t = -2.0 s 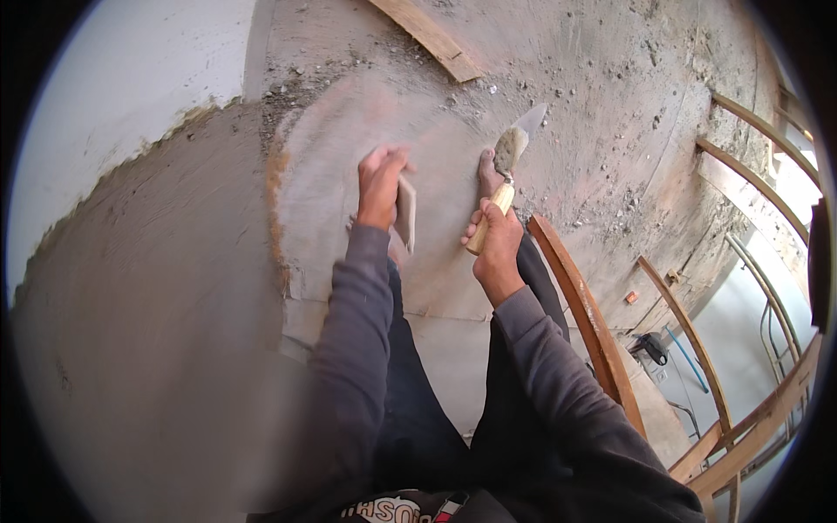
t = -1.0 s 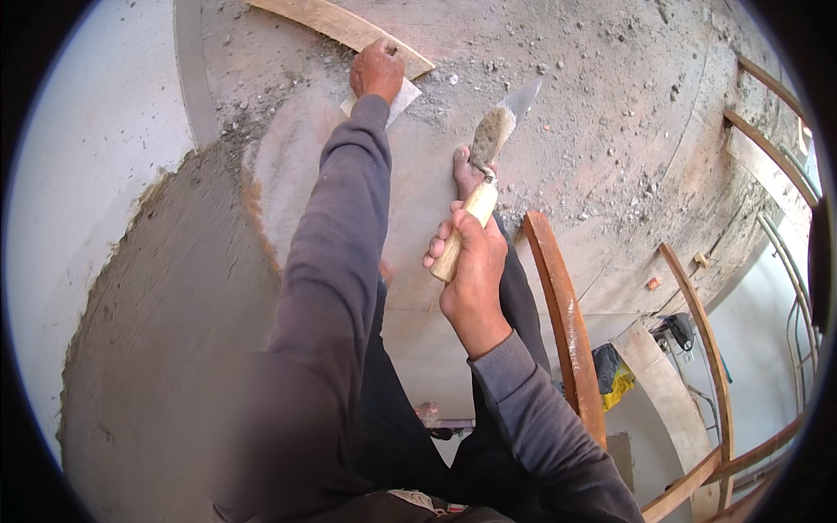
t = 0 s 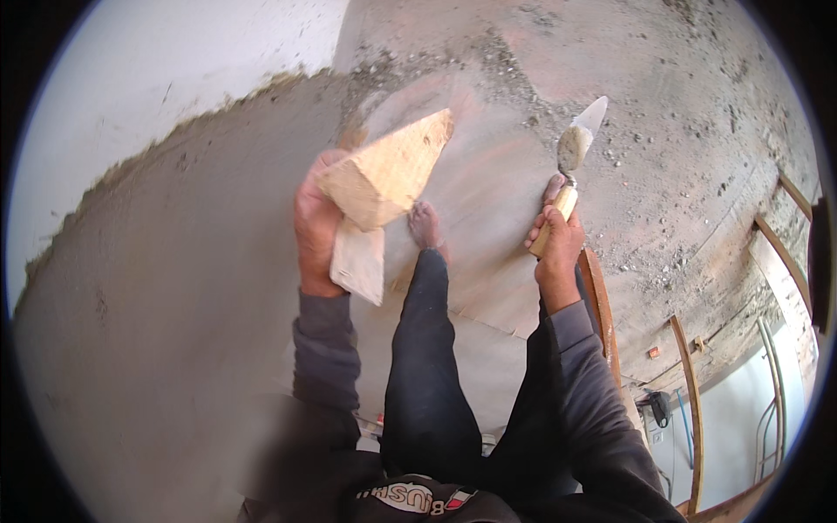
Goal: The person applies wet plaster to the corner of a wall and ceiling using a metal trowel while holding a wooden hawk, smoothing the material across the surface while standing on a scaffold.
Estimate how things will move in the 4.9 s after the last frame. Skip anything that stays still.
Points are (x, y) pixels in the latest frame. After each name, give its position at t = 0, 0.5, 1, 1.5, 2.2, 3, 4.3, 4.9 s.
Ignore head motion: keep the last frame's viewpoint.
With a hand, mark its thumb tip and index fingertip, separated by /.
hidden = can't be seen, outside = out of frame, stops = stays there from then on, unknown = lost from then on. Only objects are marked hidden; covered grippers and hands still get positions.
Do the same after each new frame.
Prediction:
pointed metal trowel with wooden handle: (572, 157) (541, 166) (524, 169) (490, 182) (475, 192) (473, 197) (466, 201) (457, 200)
small flat wooden hawk (float): (358, 261) (375, 328) (359, 312) (337, 296) (348, 300) (346, 292) (337, 284) (380, 332)
long wooden plank: (388, 167) (335, 268) (331, 261) (319, 248) (319, 250) (321, 249) (309, 236) (301, 243)
left hand: (344, 170)/(357, 161) (337, 293)/(339, 281) (324, 288)/(327, 284) (302, 273)/(307, 266) (314, 272)/(317, 265) (304, 265)/(311, 268) (303, 246)/(303, 245) (345, 277)/(359, 264)
right hand: (548, 208)/(546, 204) (533, 219)/(531, 215) (524, 220)/(523, 216) (506, 223)/(502, 223) (497, 235)/(494, 234) (495, 235)/(493, 236) (489, 239)/(490, 239) (487, 240)/(484, 242)

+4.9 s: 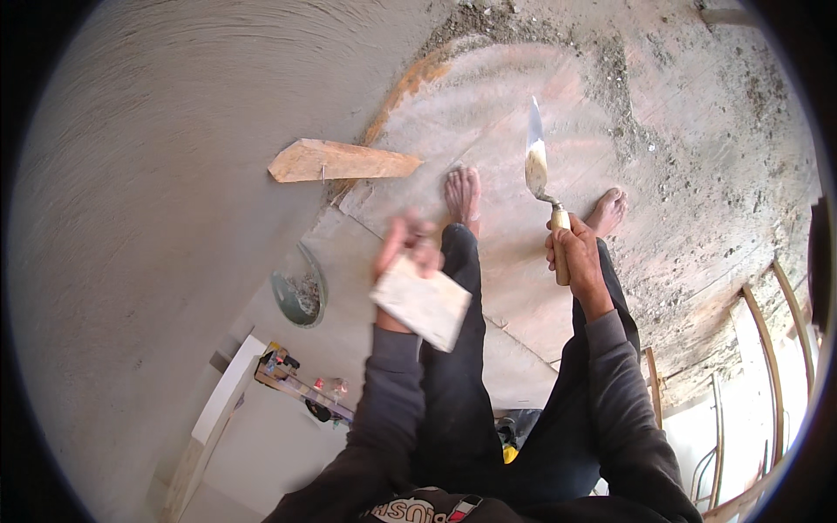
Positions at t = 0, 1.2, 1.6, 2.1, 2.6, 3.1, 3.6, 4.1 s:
pointed metal trowel with wooden handle: (538, 175) (426, 108) (478, 86) (463, 81) (464, 83) (493, 82) (438, 52) (448, 57)
small flat wooden hawk (float): (421, 302) (445, 250) (447, 251) (461, 252) (464, 255) (458, 250) (443, 242) (438, 232)
left hand: (388, 222)/(414, 209) (419, 173)/(428, 176) (434, 169)/(443, 174) (456, 170)/(463, 178) (466, 171)/(471, 178) (460, 168)/(465, 178) (434, 161)/(442, 163) (432, 151)/(441, 155)
right hand: (559, 227)/(551, 228) (442, 134)/(440, 151) (488, 104)/(490, 124) (487, 87)/(505, 97) (487, 89)/(504, 89) (513, 102)/(509, 119) (440, 79)/(431, 92) (448, 86)/(445, 98)

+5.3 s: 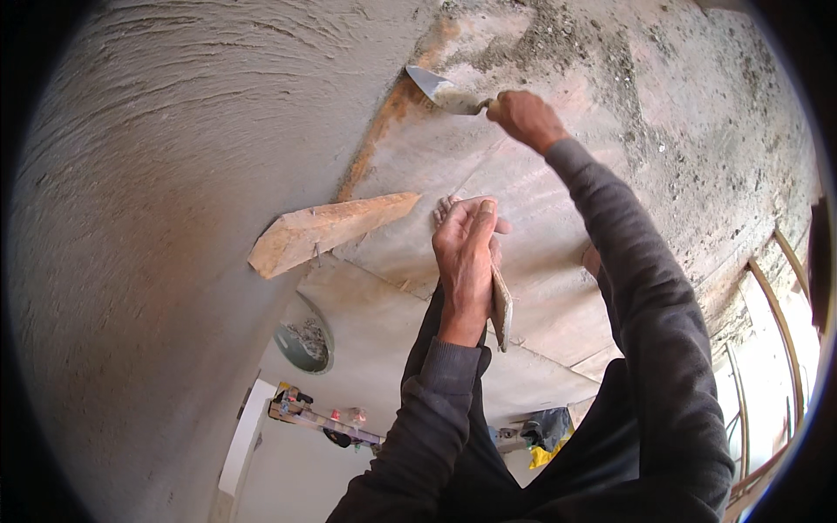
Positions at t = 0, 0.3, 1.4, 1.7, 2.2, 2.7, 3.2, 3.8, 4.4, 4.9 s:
pointed metal trowel with wooden handle: (456, 101) (506, 56) (450, 120) (562, 66) (543, 116) (462, 117) (504, 101) (462, 90) (466, 86) (457, 103)
left hand: (489, 203)/(496, 208) (491, 204)/(499, 206) (494, 206)/(501, 209) (493, 205)/(499, 209) (510, 205)/(515, 207) (505, 203)/(509, 207) (499, 206)/(506, 209) (489, 210)/(496, 214) (497, 210)/(504, 214) (496, 211)/(503, 215)
right hand: (491, 108)/(504, 113) (533, 72)/(543, 83) (481, 149)/(491, 141) (572, 101)/(570, 112) (566, 151)/(577, 155) (500, 121)/(514, 122) (515, 157)/(513, 152) (485, 137)/(491, 134) (492, 132)/(497, 124) (482, 150)/(485, 142)

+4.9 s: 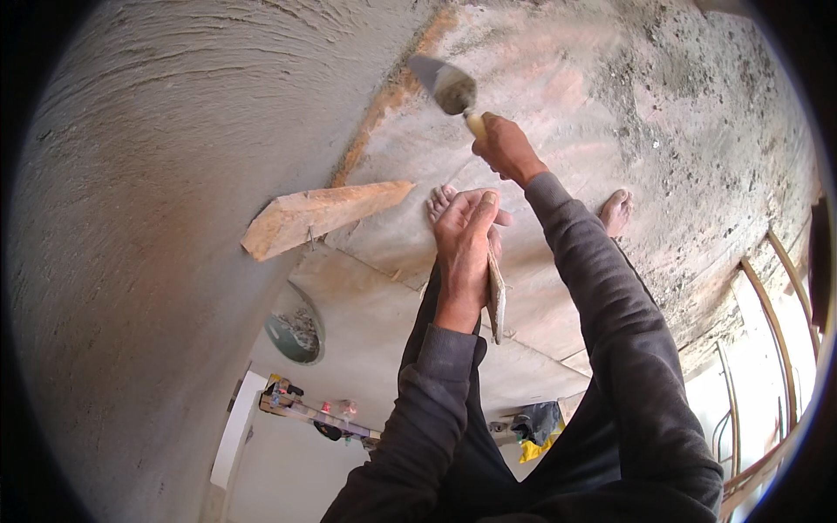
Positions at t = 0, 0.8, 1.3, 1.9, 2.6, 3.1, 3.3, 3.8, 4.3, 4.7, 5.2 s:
pointed metal trowel with wooden handle: (454, 92) (475, 70) (460, 74) (471, 70) (448, 91) (454, 88) (464, 73) (418, 144) (451, 100) (510, 44) (489, 49)
right hand: (477, 138)/(481, 131) (489, 119)/(494, 115) (481, 121)/(486, 115) (483, 120)/(488, 116) (472, 132)/(480, 125) (479, 130)/(483, 124) (483, 123)/(489, 117) (458, 174)/(462, 164) (489, 127)/(490, 133) (528, 81)/(528, 87) (517, 84)/(520, 91)

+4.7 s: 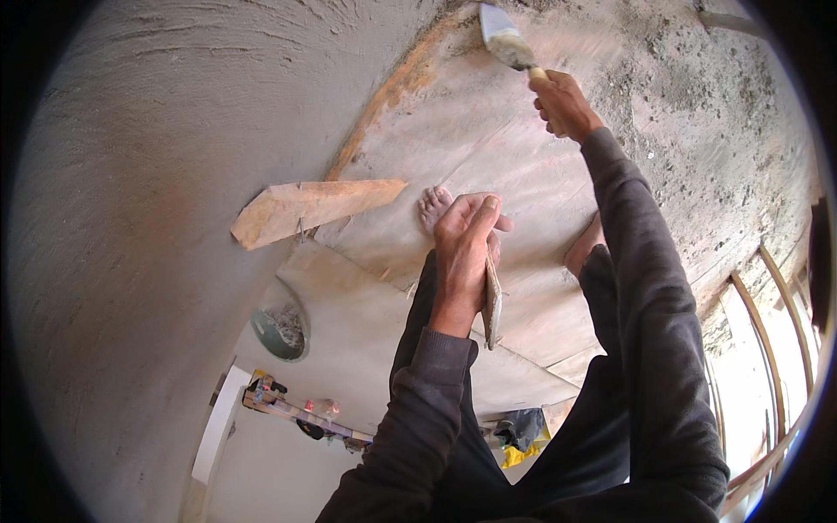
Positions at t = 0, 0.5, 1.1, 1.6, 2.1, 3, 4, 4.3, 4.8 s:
pointed metal trowel with wooden handle: (510, 50) (489, 54) (517, 35) (517, 47) (508, 29) (453, 77) (429, 56) (428, 59) (416, 68)
small flat wooden hawk (float): (492, 302) (495, 300) (498, 297) (496, 295) (501, 294) (479, 291) (460, 293) stops
right hand: (526, 87)/(525, 93) (515, 90)/(517, 97) (537, 69)/(533, 77) (526, 89)/(521, 95) (531, 58)/(535, 70) (449, 122)/(444, 125) (418, 94)/(413, 105) (415, 96)/(410, 107) (416, 103)/(411, 114)

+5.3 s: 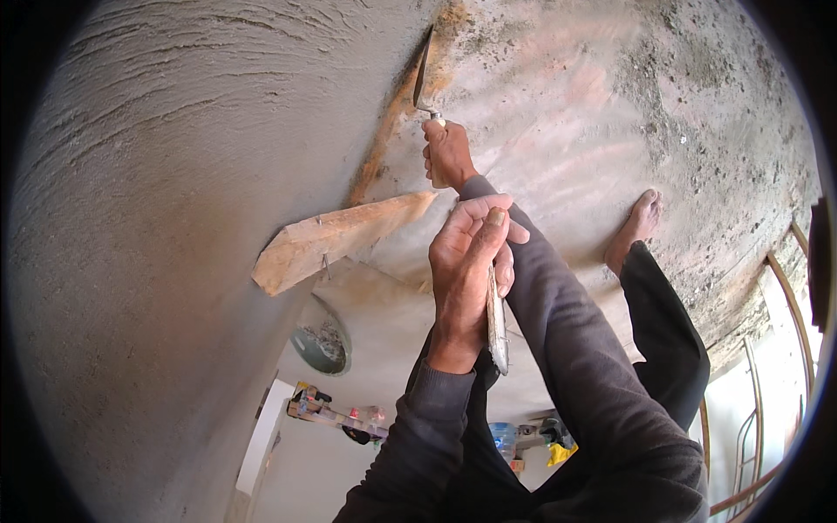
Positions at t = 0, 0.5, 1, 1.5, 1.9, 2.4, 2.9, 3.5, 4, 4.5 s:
pointed metal trowel with wooden handle: (420, 89) (426, 89) (427, 99) (431, 76) (428, 76) (445, 64) (440, 81) (529, 83) (443, 138) (529, 28)
small flat wooden hawk (float): (497, 320) (500, 322) (496, 326) (499, 326) (501, 326) (504, 325) (506, 321) (510, 325) (540, 334) (540, 335)
left hand: (498, 214)/(512, 207) (501, 215)/(510, 208) (498, 219)/(510, 210) (499, 219)/(511, 210) (501, 219)/(513, 211) (505, 217)/(517, 209) (508, 215)/(519, 206) (516, 214)/(526, 208) (560, 223)/(565, 216) (560, 224)/(564, 218)
right hand: (431, 124)/(429, 136) (426, 132)/(425, 144) (432, 137)/(432, 149) (435, 119)/(434, 129) (433, 115)/(432, 126) (440, 108)/(435, 124) (450, 120)/(448, 133) (526, 123)/(528, 133) (485, 137)/(489, 133) (560, 45)/(567, 51)

